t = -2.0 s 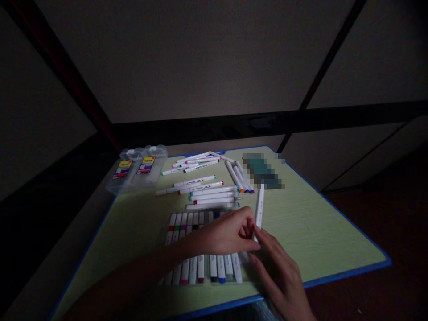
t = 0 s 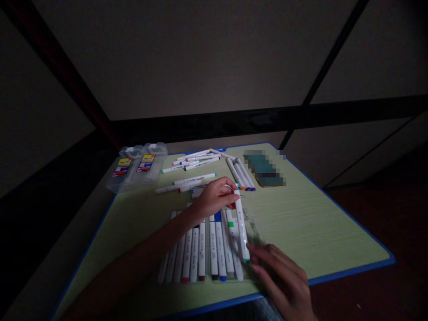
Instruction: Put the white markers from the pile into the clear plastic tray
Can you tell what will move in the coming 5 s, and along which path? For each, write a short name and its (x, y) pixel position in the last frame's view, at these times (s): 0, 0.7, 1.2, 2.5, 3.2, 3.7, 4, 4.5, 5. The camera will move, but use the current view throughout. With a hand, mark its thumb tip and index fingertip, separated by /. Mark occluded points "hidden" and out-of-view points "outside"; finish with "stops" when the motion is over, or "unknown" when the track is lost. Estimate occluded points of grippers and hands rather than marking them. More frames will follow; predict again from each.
white marker with mint green ends: (241, 225) (241, 231) (241, 235) (238, 239) (239, 240) stops
left hand: (240, 198)/(236, 194) (244, 204)/(236, 200) (244, 209)/(238, 205) (233, 209)/(231, 212) stops
right hand: (256, 265)/(246, 251) (249, 270)/(243, 262) (243, 274)/(238, 261) (241, 273)/(237, 273) (241, 274)/(238, 275) (242, 273)/(237, 274) (243, 273)/(238, 276) (243, 271)/(239, 277) (261, 278)/(248, 262)

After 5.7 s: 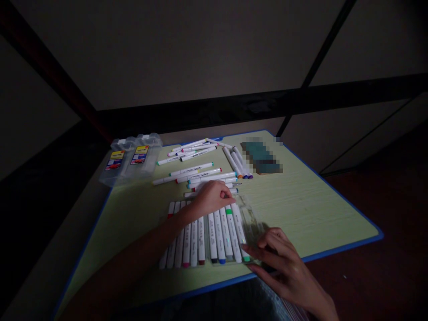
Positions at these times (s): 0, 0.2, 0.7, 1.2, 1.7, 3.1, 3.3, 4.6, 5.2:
left hand: (233, 201)/(231, 202) (233, 201)/(231, 202) (233, 201)/(231, 202) (233, 200)/(231, 201) (233, 200)/(231, 202) (233, 198)/(224, 202) (232, 197)/(222, 202) (228, 186)/(217, 199) (229, 191)/(214, 199)

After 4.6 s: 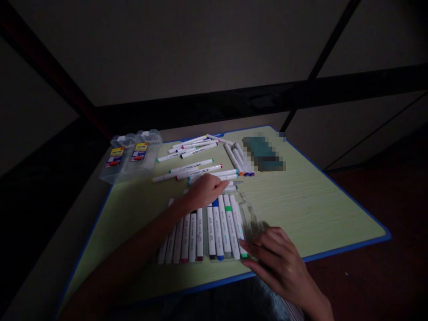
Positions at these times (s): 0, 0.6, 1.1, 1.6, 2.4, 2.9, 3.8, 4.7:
left hand: (228, 183)/(217, 197) (229, 188)/(213, 196) (230, 192)/(215, 197) (229, 192)/(222, 197) (229, 195)/(228, 200) stops
right hand: (247, 260)/(240, 246) (247, 261)/(240, 247) (247, 260)/(239, 245) (247, 260)/(239, 245) (251, 255)/(245, 253) (248, 251)/(248, 257) (248, 250)/(254, 261) (249, 251)/(256, 261)

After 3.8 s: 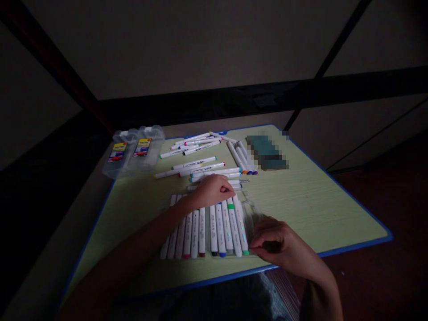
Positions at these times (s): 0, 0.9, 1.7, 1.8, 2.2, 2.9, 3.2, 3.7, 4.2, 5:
right hand: (249, 247)/(255, 258) (251, 248)/(258, 258) (252, 248)/(257, 257) (252, 246)/(255, 253) (250, 246)/(237, 239) (249, 250)/(244, 248) (243, 252)/(244, 259) stops

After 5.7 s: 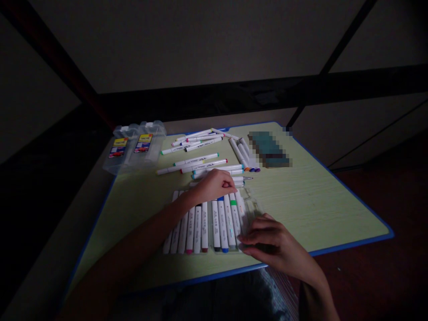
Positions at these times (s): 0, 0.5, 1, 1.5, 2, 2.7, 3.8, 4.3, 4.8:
white marker with dark ends: (204, 144) (204, 144) (204, 144) (204, 144) (204, 144) (204, 144) (205, 145) (211, 144) (227, 156)
left hand: (235, 190)/(233, 194) (236, 191)/(233, 193) (235, 191)/(233, 192) (235, 191)/(233, 193) (226, 173)/(225, 174) (186, 149)/(185, 150) (189, 151)/(189, 148) (192, 143)/(190, 142) (201, 151)/(202, 148)
right hand: (242, 249)/(237, 247) (251, 234)/(243, 237) (253, 233)/(244, 235) (263, 229)/(282, 251) (259, 230)/(275, 247) (259, 231)/(272, 249) (258, 229)/(272, 248) (258, 229)/(272, 248) (263, 224)/(263, 227)

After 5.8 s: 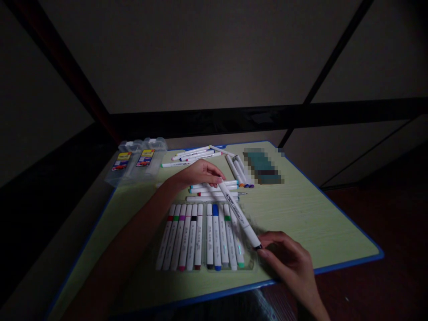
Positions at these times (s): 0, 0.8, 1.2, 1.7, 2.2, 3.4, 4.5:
white marker with dark ends: (239, 215) (237, 222) (237, 229) (240, 232) (242, 233) (244, 233) (245, 228)
left hand: (221, 183)/(225, 181) (236, 195)/(230, 190) (238, 199)/(235, 195) (240, 202)/(239, 200) (240, 204)/(240, 199) (242, 204)/(242, 200) (239, 202)/(239, 198)
right hand: (258, 250)/(259, 244) (250, 268)/(241, 253) (252, 266)/(237, 254) (241, 281)/(233, 258) (243, 276)/(236, 261) (242, 271)/(240, 267) (249, 266)/(244, 258)

